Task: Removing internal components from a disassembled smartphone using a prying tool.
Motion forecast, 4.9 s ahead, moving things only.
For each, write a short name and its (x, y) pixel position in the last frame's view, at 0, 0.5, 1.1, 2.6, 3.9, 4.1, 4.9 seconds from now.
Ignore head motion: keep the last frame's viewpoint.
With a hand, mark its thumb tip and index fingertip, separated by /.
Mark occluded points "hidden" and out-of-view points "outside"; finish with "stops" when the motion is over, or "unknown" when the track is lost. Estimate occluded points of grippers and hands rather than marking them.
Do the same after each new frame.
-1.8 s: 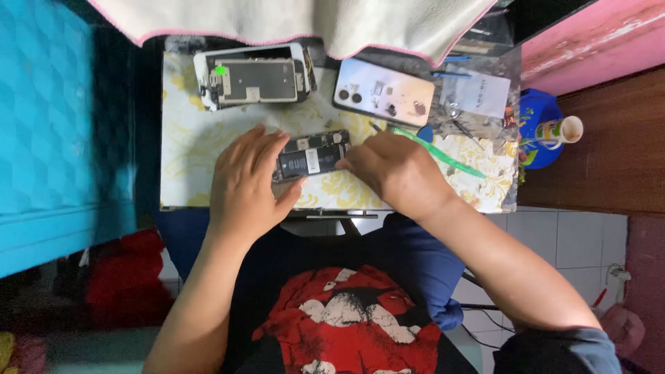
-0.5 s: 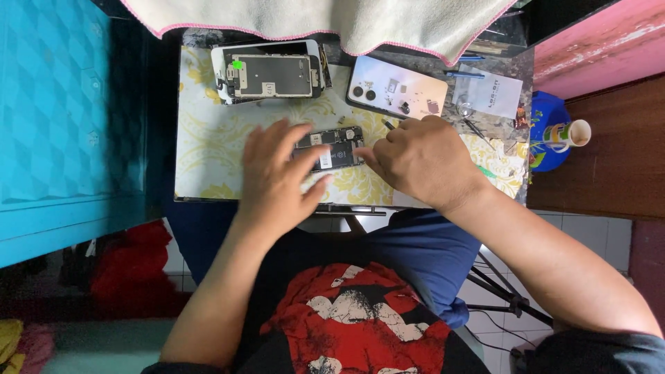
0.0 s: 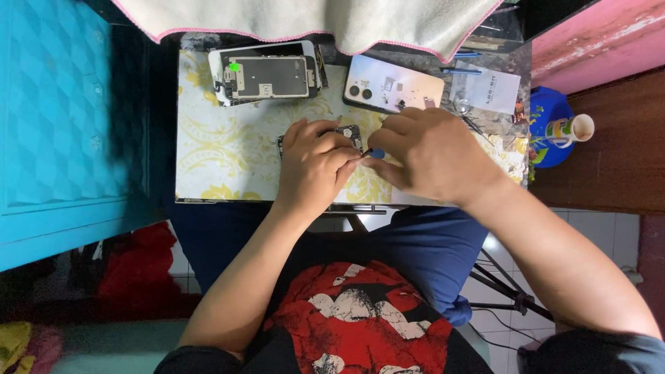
left hand: (360, 154)/(356, 160) (357, 155)/(355, 162) (326, 173)/(326, 126) (360, 169)/(351, 140) (325, 169)/(321, 127) stops

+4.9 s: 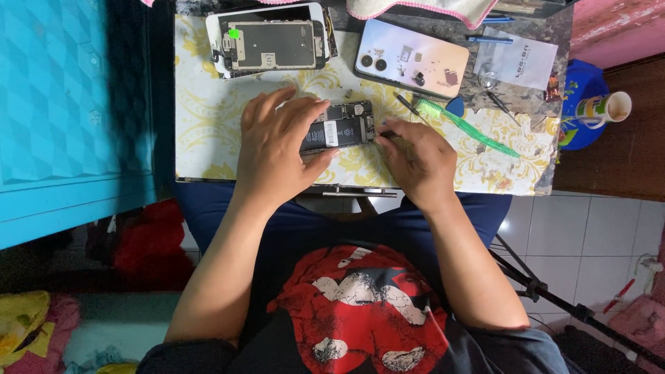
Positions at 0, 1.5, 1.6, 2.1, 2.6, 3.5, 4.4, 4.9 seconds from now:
opened smartphone body with battery: (332, 128) (333, 128) (333, 128) (334, 128) (334, 127) (354, 122) (353, 124) (353, 130)
small black precision screwdriver: (388, 133) (377, 132) (378, 133) (379, 134) (388, 129) (414, 122) stops
left hand: (333, 150)/(328, 106) (333, 150)/(329, 104) (332, 151)/(328, 105) (332, 150)/(329, 104) (332, 150)/(329, 105) (365, 144)/(335, 111) (311, 87)/(341, 66) (293, 87)/(336, 60)
right hand: (376, 135)/(388, 121) (369, 142)/(373, 129) (377, 138)/(376, 128) (377, 138)/(380, 125) (386, 131)/(389, 114) (392, 140)/(380, 138) (349, 153)/(350, 99) (349, 150)/(362, 105)

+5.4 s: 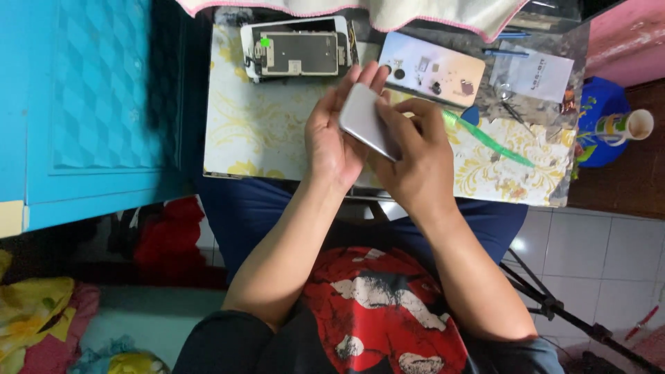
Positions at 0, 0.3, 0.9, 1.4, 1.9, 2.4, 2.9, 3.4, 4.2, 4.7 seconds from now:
opened smartphone body with battery: (371, 124) (371, 121) (407, 112) (393, 146) (389, 150) (357, 139) (367, 165) (364, 146) (360, 155) (361, 161)
thin metal bracket strip: hidden hidden (345, 125) (346, 132) (352, 128) (359, 123) (365, 118) (396, 110) (403, 94) (403, 94)
left hand: (334, 88)/(360, 69) (338, 85)/(365, 65) (311, 89)/(359, 66) (309, 88)/(364, 67) (268, 95)/(304, 71) (271, 113)/(304, 56) (328, 126)/(350, 64) (389, 160)/(351, 98) (381, 171)/(308, 95) (372, 147)/(382, 113)
right hand: (369, 144)/(381, 102) (379, 144)/(382, 99) (398, 127)/(405, 111) (385, 161)/(383, 149) (394, 149)/(401, 131) (357, 144)/(372, 120) (369, 140)/(361, 129) (411, 118)/(407, 110) (379, 138)/(373, 132) (439, 137)/(444, 131)

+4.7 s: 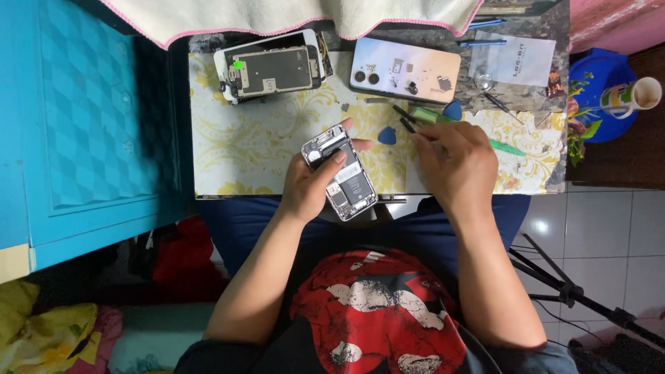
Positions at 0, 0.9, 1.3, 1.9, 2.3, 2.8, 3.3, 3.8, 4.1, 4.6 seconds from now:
blue triangular prying pick: (387, 136) (386, 142) (380, 124) (360, 141) (354, 153) (356, 150) (357, 148) (356, 149) (355, 148) (351, 150)
left hand: (346, 159)/(354, 123) (342, 160)/(347, 123) (323, 159)/(329, 109) (333, 150)/(347, 121) (335, 144)/(346, 120) (342, 146)/(350, 123) (344, 149)/(352, 124) (344, 150)/(352, 124) (342, 148)/(351, 123) (336, 150)/(345, 123)
right hand: (419, 138)/(423, 132) (388, 149)/(393, 133) (392, 124)/(393, 125) (366, 146)/(367, 128) (356, 156)/(358, 162) (356, 158)/(356, 163) (357, 159)/(358, 163) (359, 162)/(359, 163) (358, 159)/(356, 160) (350, 159)/(352, 161)

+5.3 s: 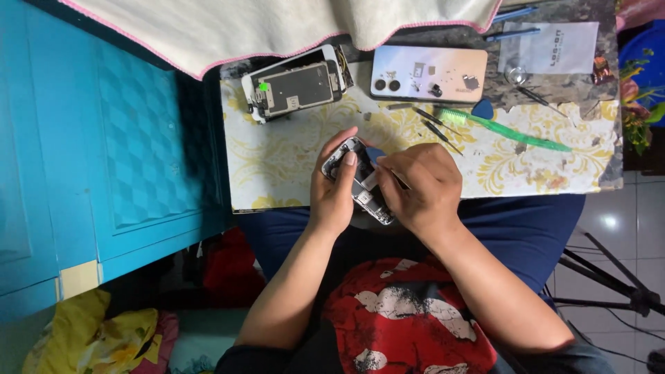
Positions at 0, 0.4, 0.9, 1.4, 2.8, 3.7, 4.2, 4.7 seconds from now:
opened smartphone body with battery: (359, 182) (359, 184) (356, 179) (355, 175) (378, 180) stops
blue triangular prying pick: (374, 155) (369, 159) (366, 161) (367, 159) (384, 140) (375, 144) (377, 146) (372, 152)
left hand: (342, 153)/(344, 127) (354, 159)/(357, 133) (352, 165)/(351, 136) (350, 163)/(358, 134) (367, 148)/(369, 123) (366, 148)/(367, 121) (365, 148)/(367, 123) (365, 153)/(363, 128)
right hand: (382, 160)/(382, 160) (377, 161)/(375, 169) (371, 166)/(373, 171) (372, 169)/(376, 175) (391, 136)/(394, 125) (385, 140)/(390, 139) (388, 141)/(400, 137) (379, 147)/(386, 148)

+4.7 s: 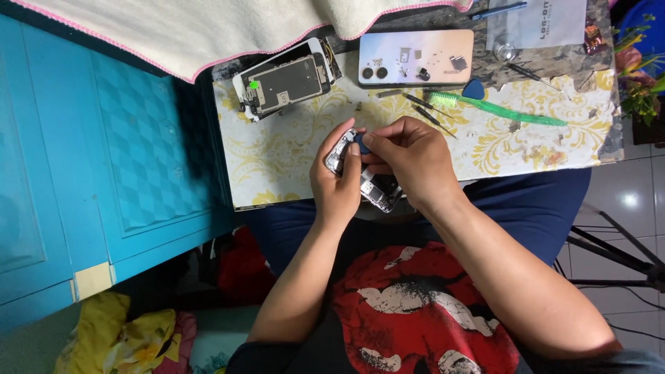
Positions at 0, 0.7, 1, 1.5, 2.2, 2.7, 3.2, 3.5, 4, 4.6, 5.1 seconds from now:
opened smartphone body with battery: (366, 172) (361, 173) (361, 173) (362, 173) (360, 171) (337, 158) (336, 162) (335, 167) (335, 171) (336, 179) (338, 170)
blue triangular prying pick: (362, 142) (359, 142) (358, 142) (359, 140) (390, 128) (391, 130) (391, 130) (391, 130) (391, 130) hidden hidden
small black precision screwdriver: (433, 119) (433, 119) (433, 119) (433, 119) (433, 119) (433, 119) (433, 119) (424, 118) (402, 116) (374, 115) (375, 123)
left hand: (352, 144)/(348, 119) (348, 143)/(347, 120) (346, 143)/(345, 119) (345, 143)/(345, 118) (341, 146)/(338, 127) (278, 143)/(314, 114) (276, 150)/(310, 111) (275, 147)/(320, 114) (277, 148)/(328, 118) (296, 155)/(339, 125) (299, 146)/(337, 113)
right hand: (367, 137)/(374, 138) (364, 134)/(370, 138) (364, 135)/(370, 137) (364, 133)/(369, 136) (405, 127)/(398, 121) (477, 146)/(464, 154) (455, 133)/(451, 122) (429, 124)/(434, 115) (426, 123)/(438, 114) (374, 123)/(396, 94) (373, 131)/(400, 113)

